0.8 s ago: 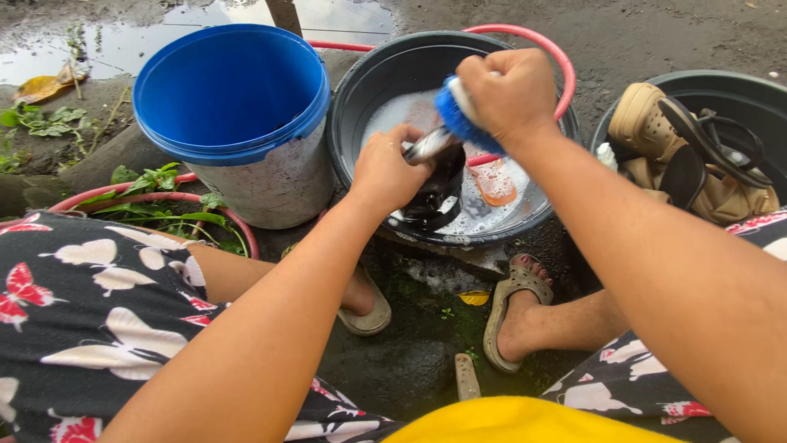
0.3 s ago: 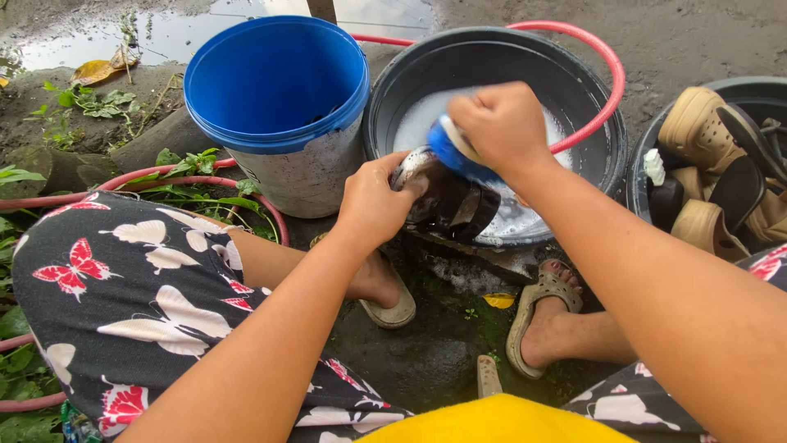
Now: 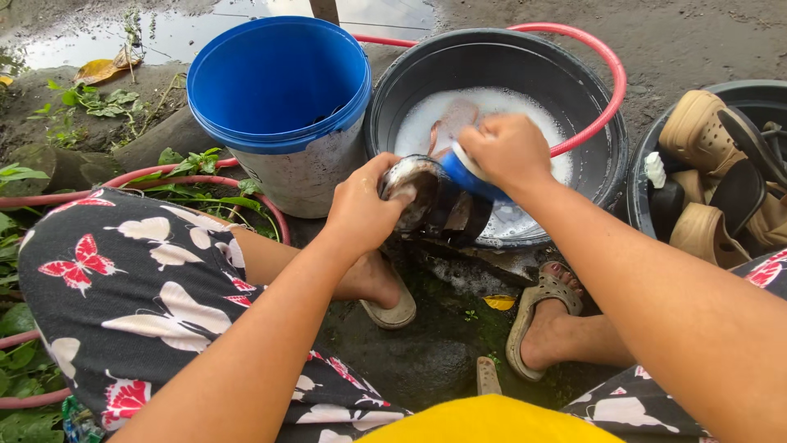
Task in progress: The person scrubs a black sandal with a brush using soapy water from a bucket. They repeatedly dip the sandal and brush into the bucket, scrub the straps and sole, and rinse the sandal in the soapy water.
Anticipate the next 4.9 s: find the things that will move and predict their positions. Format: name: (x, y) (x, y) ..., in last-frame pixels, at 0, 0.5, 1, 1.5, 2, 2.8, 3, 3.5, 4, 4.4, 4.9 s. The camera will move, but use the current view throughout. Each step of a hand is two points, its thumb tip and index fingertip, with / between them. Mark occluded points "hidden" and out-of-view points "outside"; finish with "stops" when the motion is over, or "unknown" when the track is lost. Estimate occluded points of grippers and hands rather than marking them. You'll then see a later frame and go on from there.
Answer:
black strapped sandal: (437, 202) (436, 213) (425, 228) (427, 223) (435, 221) (433, 214) (437, 217) (436, 212) (439, 215) (443, 234) (415, 199)
blue and white scrub brush: (475, 172) (474, 180) (431, 184) (424, 179) (410, 180) (513, 187) (440, 175) (480, 184) (509, 187) (501, 187) (512, 212)
left hand: (412, 191)/(406, 166) (405, 207)/(397, 180) (388, 226)/(385, 197) (395, 220)/(390, 194) (397, 215)/(388, 195) (399, 213)/(395, 185) (403, 208)/(394, 178) (401, 208)/(396, 174) (415, 208)/(408, 197) (472, 215)/(436, 202) (426, 177)/(408, 169)
right hand: (462, 129)/(480, 155) (457, 144)/(480, 163) (417, 154)/(433, 166) (415, 148)/(428, 162) (407, 151)/(424, 162) (484, 160)/(497, 170) (434, 150)/(447, 161) (462, 157)/(475, 170) (495, 163)/(505, 175) (497, 153)/(502, 171) (476, 232)/(484, 230)

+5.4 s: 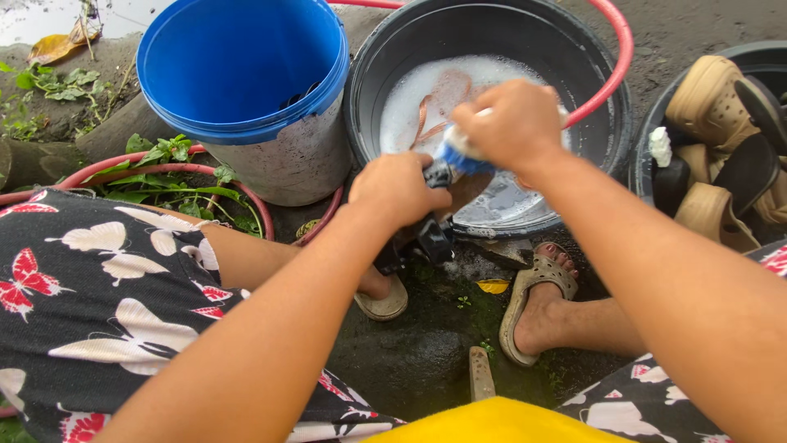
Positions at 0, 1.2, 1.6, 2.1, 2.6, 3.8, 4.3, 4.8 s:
black strapped sandal: (430, 221) (432, 244) (425, 247) (427, 119) (451, 145) (474, 163) (471, 162) (452, 173)
blue and white scrub brush: (473, 148) (487, 182) (484, 189) (510, 165) (510, 195) (500, 92) (522, 100) (465, 114)
left hand: (439, 204)/(425, 174) (434, 242)/(419, 204) (431, 238)/(415, 201) (432, 64)/(400, 52) (445, 133)/(433, 121) (468, 152)/(452, 122) (460, 160)/(441, 129) (439, 171)/(414, 140)
right hand: (466, 113)/(481, 123) (480, 154)/(488, 169) (482, 151)/(488, 177) (500, 176)/(511, 172) (488, 220)/(489, 207) (503, 53)/(505, 74) (513, 46)/(520, 72) (464, 68)/(476, 100)

